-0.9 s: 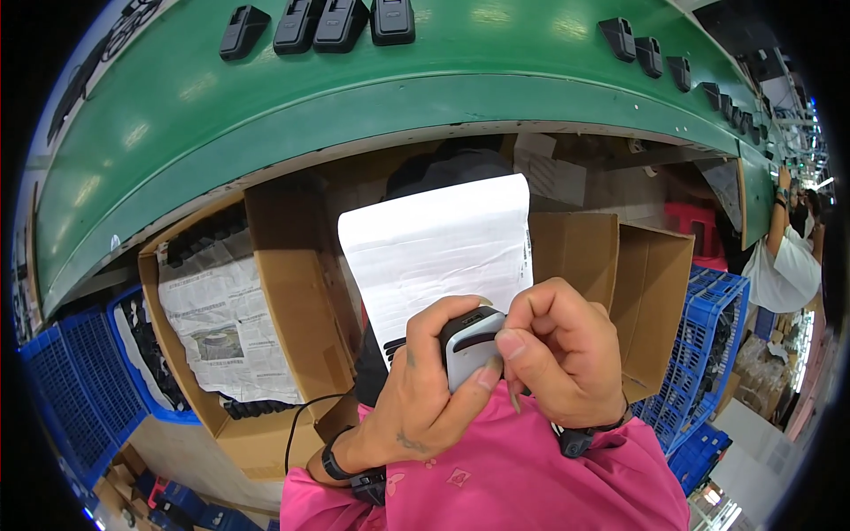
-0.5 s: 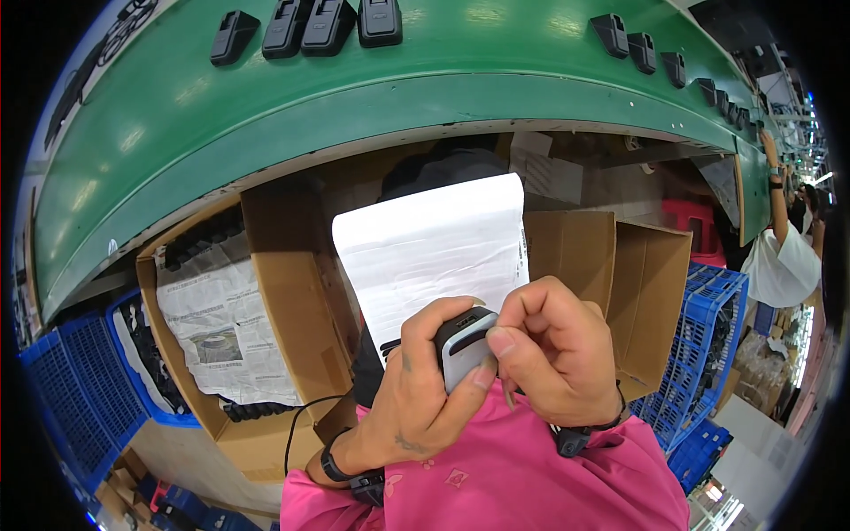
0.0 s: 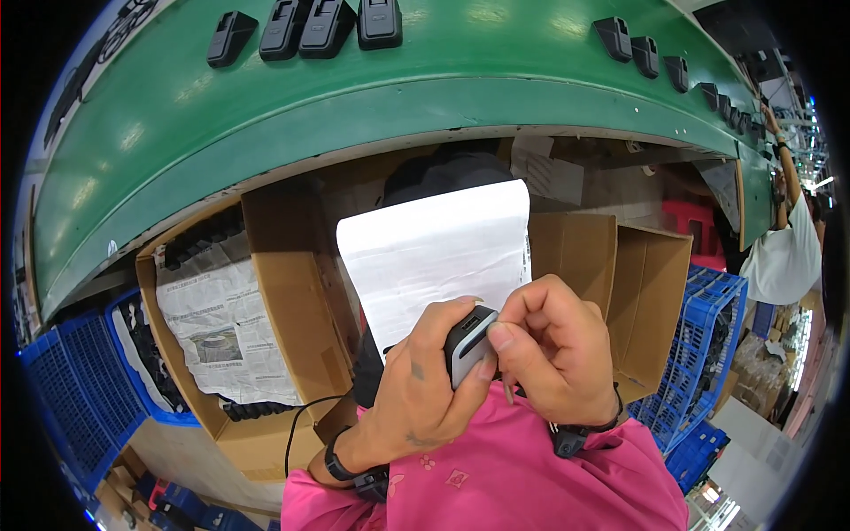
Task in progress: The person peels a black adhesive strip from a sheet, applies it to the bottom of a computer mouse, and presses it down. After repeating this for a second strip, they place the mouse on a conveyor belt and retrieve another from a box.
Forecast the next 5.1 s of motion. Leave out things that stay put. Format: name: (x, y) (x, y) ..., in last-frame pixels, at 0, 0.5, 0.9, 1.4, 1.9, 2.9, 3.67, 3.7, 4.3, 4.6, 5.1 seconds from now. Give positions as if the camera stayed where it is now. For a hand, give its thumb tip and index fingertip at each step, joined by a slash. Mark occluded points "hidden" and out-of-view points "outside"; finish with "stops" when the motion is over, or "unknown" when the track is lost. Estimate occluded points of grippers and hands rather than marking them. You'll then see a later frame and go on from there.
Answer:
black mouse-like device with grey base: (469, 345) (376, 299) (331, 276) (333, 260) (344, 270) (184, 280) (164, 277) (164, 277) hidden hidden hidden
black mouse-like device with grey base: (231, 38) (231, 38) (231, 38) (231, 38) (231, 38) (231, 38) (231, 38) (231, 38) (175, 56) (311, 249) (424, 280)
black adhesive strip: (473, 342) (372, 279) (332, 251) (336, 252) (348, 259) hidden hidden hidden hidden hidden hidden
left hand: (489, 361)/(464, 295) (393, 301)/(393, 260) (301, 266)/(343, 243) (329, 265)/(338, 234) (329, 269)/(351, 240) (182, 277)/(181, 282) (168, 278)/(161, 275) (166, 277)/(162, 276) (181, 55)/(169, 38) (327, 274)/(299, 180) (434, 303)/(414, 231)
right hand: (497, 330)/(509, 325) (535, 225)/(554, 245) (393, 246)/(387, 218) (368, 253)/(365, 242) (381, 248)/(392, 246) (625, 97)/(605, 100) (625, 105)/(613, 109) (628, 110)/(615, 114) (530, 273)/(543, 241) (480, 335)/(491, 307) (482, 339)/(486, 338)

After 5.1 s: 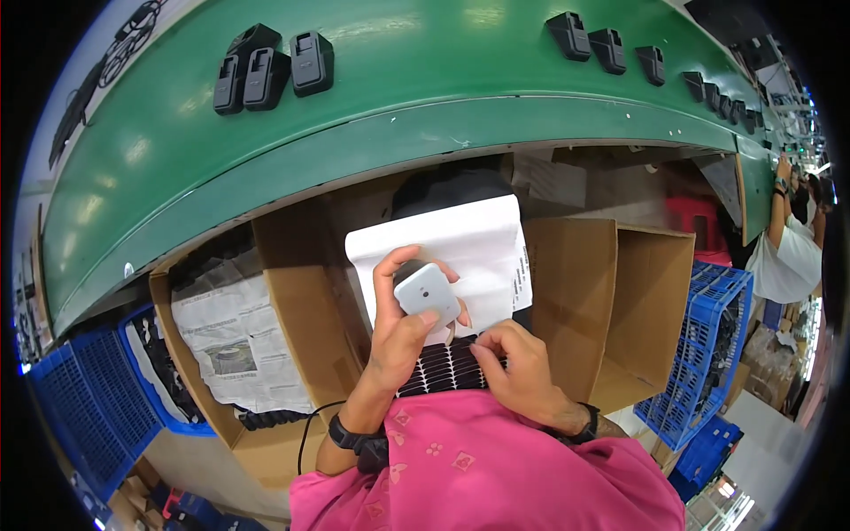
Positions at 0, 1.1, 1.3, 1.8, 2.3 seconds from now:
black mouse-like device with grey base: (426, 293) (479, 350) stops
left hand: (436, 316)/(415, 248) (485, 367)/(477, 301) (488, 370)/(481, 305) stops
right hand: (485, 346)/(489, 345) (515, 341)/(522, 333) (512, 345)/(519, 333) unknown

